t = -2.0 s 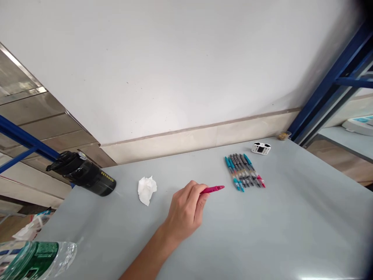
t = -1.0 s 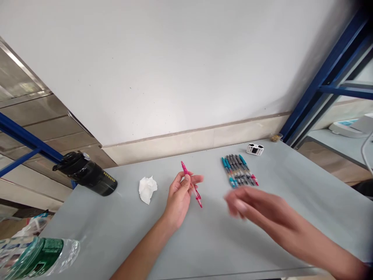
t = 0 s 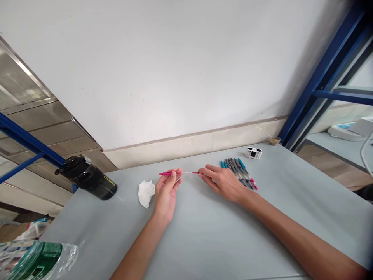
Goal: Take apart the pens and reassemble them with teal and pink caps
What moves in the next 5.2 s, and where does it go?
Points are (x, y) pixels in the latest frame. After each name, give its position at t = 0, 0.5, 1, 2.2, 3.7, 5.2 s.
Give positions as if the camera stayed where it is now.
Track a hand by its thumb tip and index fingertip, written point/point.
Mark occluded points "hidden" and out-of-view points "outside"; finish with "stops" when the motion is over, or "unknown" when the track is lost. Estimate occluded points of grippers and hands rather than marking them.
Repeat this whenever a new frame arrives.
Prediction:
pink pen: (189, 173) (190, 175) (190, 174) (190, 178) (197, 180) (195, 183)
left hand: (175, 171)/(176, 171) (180, 174)/(181, 172) (178, 173)/(179, 172) (182, 175)/(183, 174) (197, 181)/(197, 178) (192, 184)/(195, 183)
right hand: (203, 175)/(198, 175) (202, 177)/(198, 177) (202, 176)/(199, 177) (200, 180)/(199, 181) (200, 181)/(200, 185) (200, 184)/(197, 185)

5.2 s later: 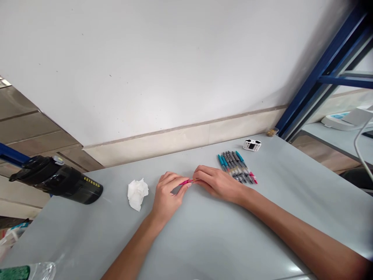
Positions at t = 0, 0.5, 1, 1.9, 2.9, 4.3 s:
pink pen: (192, 180) (193, 178) (194, 178) (233, 165) (190, 189) (187, 194)
teal pen: (224, 167) (224, 167) (224, 167) (224, 167) (224, 167) (200, 178)
left hand: (188, 182)/(192, 180) (189, 183)/(192, 182) (191, 183)/(193, 180) (181, 179)/(184, 179) (189, 183)/(189, 180) (187, 183)/(187, 169)
right hand: (198, 181)/(194, 182) (198, 180)/(194, 174) (196, 177)/(194, 178) (240, 141)/(241, 160) (200, 181)/(198, 177) (200, 178)/(198, 179)

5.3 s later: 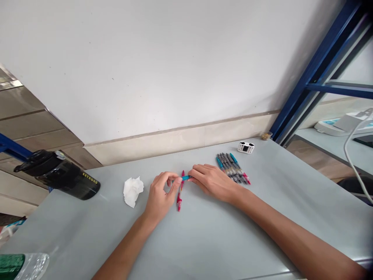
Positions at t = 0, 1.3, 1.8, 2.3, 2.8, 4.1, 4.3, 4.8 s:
teal pen: (191, 177) (182, 172) (180, 169) (179, 170) (183, 174) (189, 172) (190, 173) (189, 175)
left hand: (178, 178)/(178, 183) (161, 168)/(161, 186) (154, 166)/(147, 185) (155, 167)/(148, 186) (163, 169)/(161, 187) (177, 177)/(177, 175) (178, 178)/(178, 176) (179, 178)/(179, 178)
right hand: (191, 179)/(191, 179) (194, 172)/(197, 174) (198, 168)/(197, 170) (198, 169)/(198, 172) (195, 173)/(194, 174) (194, 176)/(190, 172) (194, 175)/(192, 174) (194, 177)/(189, 175)

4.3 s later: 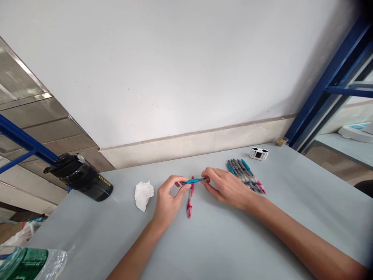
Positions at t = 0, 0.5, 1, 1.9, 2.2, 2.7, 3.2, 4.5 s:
teal pen: (201, 180) (201, 181) (200, 183) (201, 182) (201, 183) (201, 183) (218, 169) (212, 166)
left hand: (188, 184)/(189, 182) (189, 184)/(189, 184) (190, 186)/(190, 184) (190, 184)/(189, 182) (190, 184)/(190, 183) (188, 183)/(189, 182) (195, 188)/(196, 187) (192, 193)/(195, 189)
right hand: (205, 182)/(203, 180) (204, 183)/(199, 181) (203, 185)/(200, 184) (202, 183)/(203, 185) (202, 184)/(201, 185) (203, 183)/(200, 186) (225, 147)/(221, 158) (211, 167)/(206, 168)

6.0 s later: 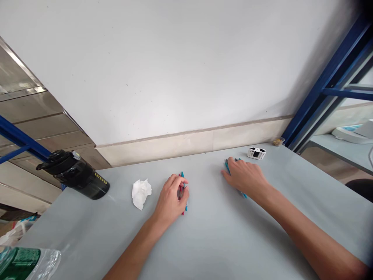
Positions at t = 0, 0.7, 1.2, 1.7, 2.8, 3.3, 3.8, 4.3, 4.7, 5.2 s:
teal pen: (234, 178) (224, 179) (203, 179) (197, 185) (199, 182) (198, 183) (194, 178) (189, 176) (196, 182) (198, 182)
left hand: (185, 188)/(188, 186) (186, 185)/(188, 186) (186, 183)/(183, 170) (186, 182)/(184, 195) (187, 182)/(187, 188) (188, 183)/(187, 190) (176, 175)/(175, 191) (167, 173)/(158, 191) (181, 177)/(178, 193) (188, 184)/(189, 184)
right hand: (225, 170)/(233, 171) (222, 172)/(228, 179) (202, 180)/(205, 182) (201, 186)/(195, 188) (201, 182)/(202, 186) (200, 185)/(198, 185) (203, 179)/(201, 181) (206, 176)/(203, 177) (201, 183)/(198, 183) (201, 184)/(200, 186)

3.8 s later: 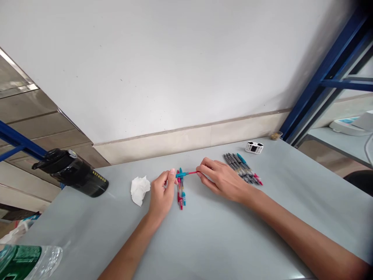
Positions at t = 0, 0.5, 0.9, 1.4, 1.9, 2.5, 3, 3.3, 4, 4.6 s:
teal pen: (192, 173) (187, 171) (193, 177) (196, 177) (196, 178) (195, 177) (195, 178) (197, 174) (229, 165) (222, 159)
left hand: (173, 171)/(173, 186) (164, 168)/(157, 186) (179, 173)/(176, 189) (186, 179)/(187, 179) (185, 180)/(187, 178) (184, 179)/(188, 177) (185, 178)/(188, 177) (183, 176)/(184, 175) (183, 176)/(185, 180) (185, 178)/(186, 182)
right hand: (201, 174)/(199, 176) (204, 171)/(201, 172) (199, 178)/(196, 178) (198, 179)/(198, 181) (197, 180)/(197, 180) (198, 179)/(196, 180) (199, 178)/(196, 182) (198, 171)/(200, 172) (230, 144)/(235, 152) (231, 138)/(230, 152)

